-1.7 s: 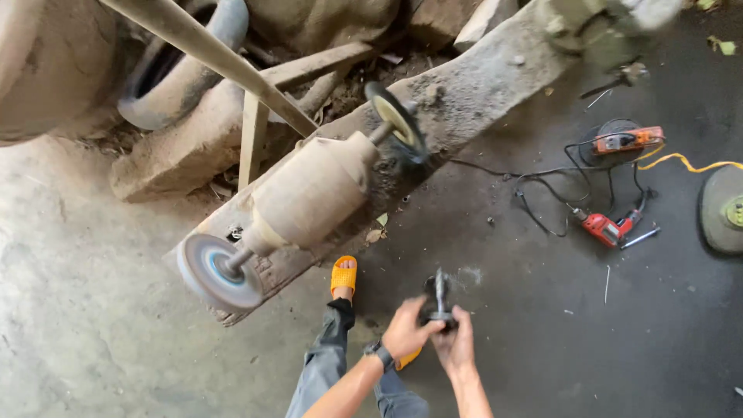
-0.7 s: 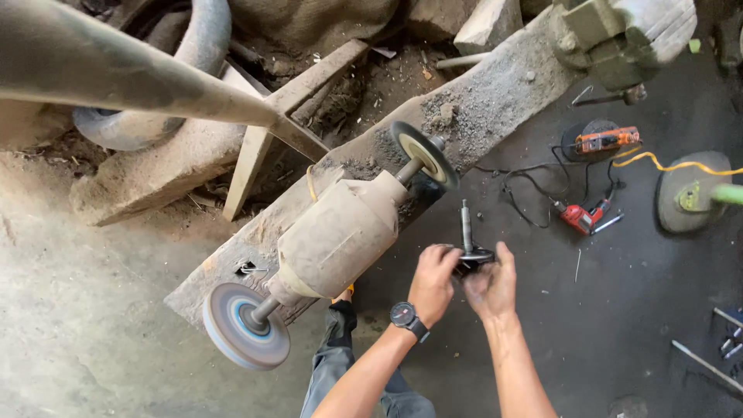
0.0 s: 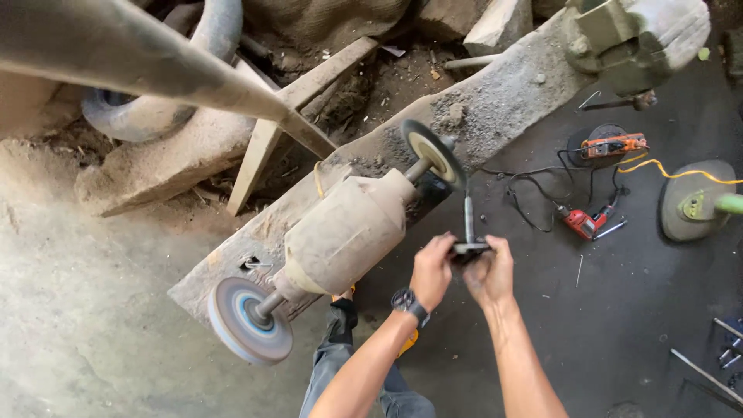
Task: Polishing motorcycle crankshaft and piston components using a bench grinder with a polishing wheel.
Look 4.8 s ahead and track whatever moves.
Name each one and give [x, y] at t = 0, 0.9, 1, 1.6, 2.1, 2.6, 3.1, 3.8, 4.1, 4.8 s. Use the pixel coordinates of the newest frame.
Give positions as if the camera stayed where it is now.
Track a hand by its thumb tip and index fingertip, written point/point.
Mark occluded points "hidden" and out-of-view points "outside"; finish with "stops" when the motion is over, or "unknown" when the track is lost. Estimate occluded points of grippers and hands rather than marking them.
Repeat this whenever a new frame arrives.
black crankshaft half with long shaft: [469, 245] [472, 257] [469, 253] [464, 242] [464, 198] [473, 258] [471, 217] [467, 204] [470, 242] [473, 233]
left hand: [447, 254]/[454, 237] [446, 271]/[461, 248] [453, 270]/[467, 246] [441, 251]/[450, 233] [447, 202]/[444, 198] [455, 269]/[466, 254] [448, 215]/[451, 208] [450, 209]/[441, 206] [448, 243]/[451, 232] [453, 237]/[451, 232]
right hand: [491, 237]/[467, 240] [495, 252]/[470, 253] [488, 247]/[475, 251] [483, 235]/[466, 235] [483, 184]/[466, 189] [495, 251]/[473, 252] [488, 198]/[470, 196] [486, 186]/[467, 190] [492, 228]/[468, 228] [493, 213]/[479, 219]

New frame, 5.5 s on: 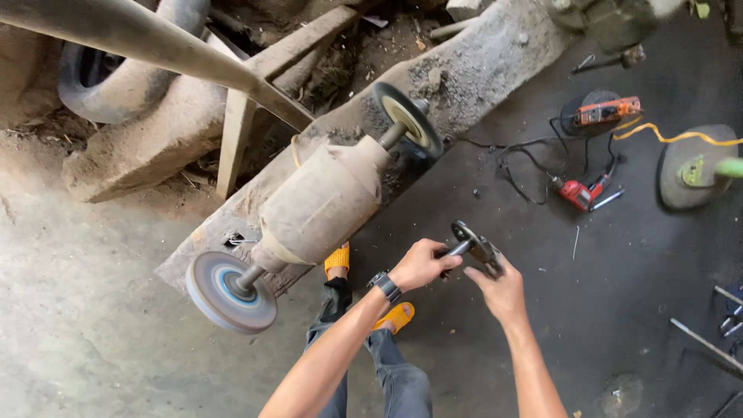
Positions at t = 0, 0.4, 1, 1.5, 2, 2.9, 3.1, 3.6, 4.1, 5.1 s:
black crankshaft half with long shaft: [474, 247] [473, 159] [463, 140] [467, 133] [466, 147] [447, 204] [450, 172] [462, 177] [451, 186] [430, 172]
left hand: [459, 258]/[455, 263] [445, 187]/[441, 184] [448, 164]/[437, 166] [448, 153]/[436, 161] [449, 155]/[443, 168] [435, 201]/[430, 198] [439, 172]/[438, 167] [446, 179]/[443, 174] [439, 191]/[429, 180] [429, 191]/[431, 186]
right hand: [471, 265]/[479, 245] [475, 164]/[485, 160] [472, 156]/[473, 144] [466, 152]/[470, 144] [464, 161]/[469, 156] [446, 200]/[442, 217] [456, 168]/[457, 175] [462, 182]/[453, 189] [448, 184]/[445, 196] [429, 187]/[432, 195]

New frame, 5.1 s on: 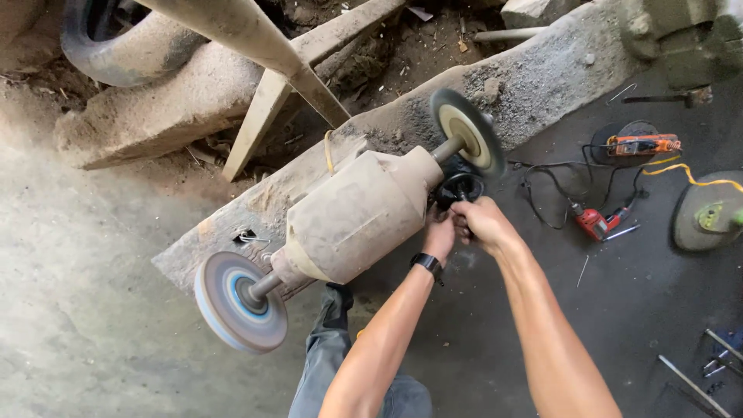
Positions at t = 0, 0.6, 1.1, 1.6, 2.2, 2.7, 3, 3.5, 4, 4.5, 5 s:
black crankshaft half with long shaft: [460, 190] [508, 230] [464, 196] [493, 208] [488, 198] [498, 217] [491, 229] [485, 198] [470, 199] [500, 194] [493, 205]
left hand: [455, 210]/[456, 204] [473, 227]/[482, 229] [436, 211]/[447, 206] [468, 223]/[483, 222] [458, 202]/[469, 202] [466, 221]/[476, 210] [469, 237]/[475, 224] [475, 196]/[477, 190] [475, 224]/[466, 202] [505, 210]/[498, 189] [499, 227]/[487, 201]
right hand: [458, 208]/[461, 217] [493, 239]/[501, 224] [448, 212]/[467, 191] [483, 223]/[490, 205] [471, 209]/[477, 197] [492, 236]/[493, 215] [513, 235]/[495, 223] [516, 190]/[492, 184] [475, 205]/[472, 191] [508, 194]/[504, 188] [503, 213]/[495, 192]

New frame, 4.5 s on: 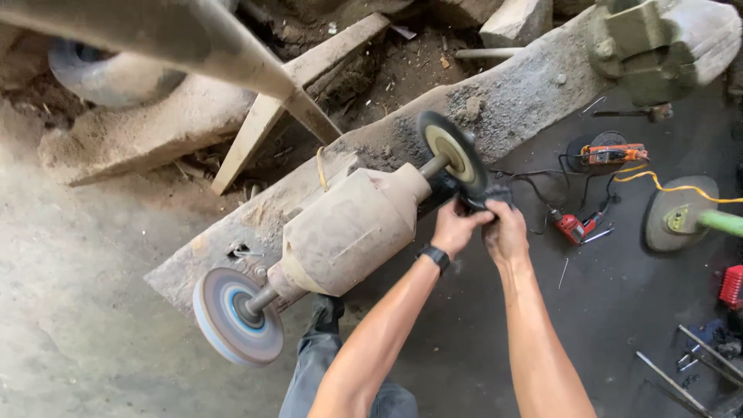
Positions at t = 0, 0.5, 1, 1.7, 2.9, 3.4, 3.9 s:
black crankshaft half with long shaft: [485, 201] [478, 212] [493, 334] [361, 289] hidden hidden outside
second black crankshaft half: hidden hidden hidden [405, 278] outside outside outside
left hand: [490, 216]/[483, 196] [485, 233]/[473, 208] [496, 372]/[489, 331] [357, 287]/[361, 284] unknown
right hand: [493, 202]/[489, 195] [488, 219]/[481, 200] [500, 339]/[486, 302] [407, 289]/[413, 287] outside outside outside

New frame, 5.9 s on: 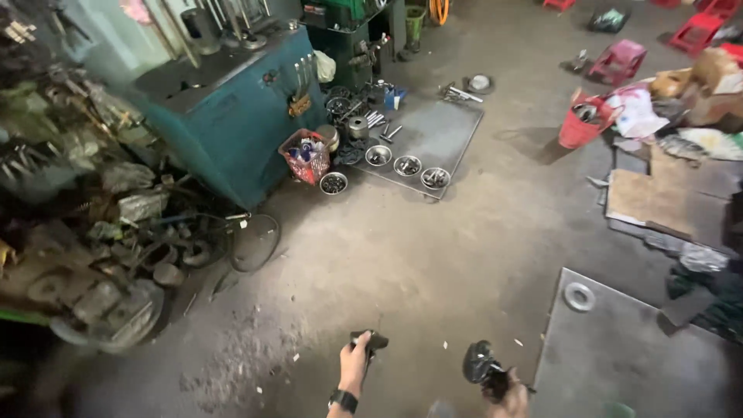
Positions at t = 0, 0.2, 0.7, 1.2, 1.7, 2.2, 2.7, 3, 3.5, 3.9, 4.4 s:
black crankshaft half with long shaft: [368, 341] [373, 276] [349, 193] [367, 181] [376, 174] [378, 158] stops
second black crankshaft half: hidden [490, 315] [470, 209] [403, 179] [385, 166] stops
tarnished crankshaft half with pin: hidden hidden [408, 171] [408, 171] [408, 171] [406, 178] [402, 179] [390, 160] [377, 153] [385, 116] [443, 103]
tarnished crankshaft half with round disc: hidden hidden [411, 163] [411, 163] [411, 163] [411, 163] [410, 176] [405, 184] [408, 176] [414, 152] [440, 164]
left hand: [365, 333]/[371, 341] [371, 269]/[375, 278] [343, 190]/[350, 200] [368, 185]/[365, 188] [373, 178]/[373, 178] [403, 183]/[402, 182] [402, 179]/[400, 180] [389, 159]/[388, 161] [370, 156]/[371, 158] [381, 119]/[382, 122] [449, 101]/[446, 107]

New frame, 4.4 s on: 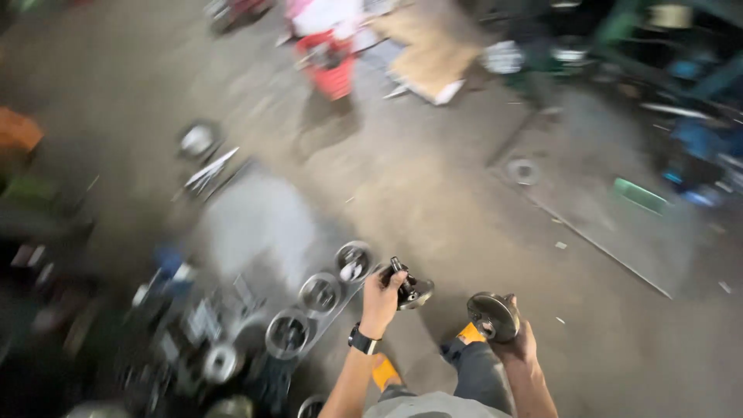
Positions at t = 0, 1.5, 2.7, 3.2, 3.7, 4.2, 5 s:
tarnished crankshaft half with pin: [405, 287] outside hidden hidden outside hidden hidden
tarnished crankshaft half with round disc: [492, 317] outside hidden hidden outside outside hidden
left hand: [404, 274]/[405, 279] outside unknown
right hand: [514, 302]/[498, 298] outside unknown

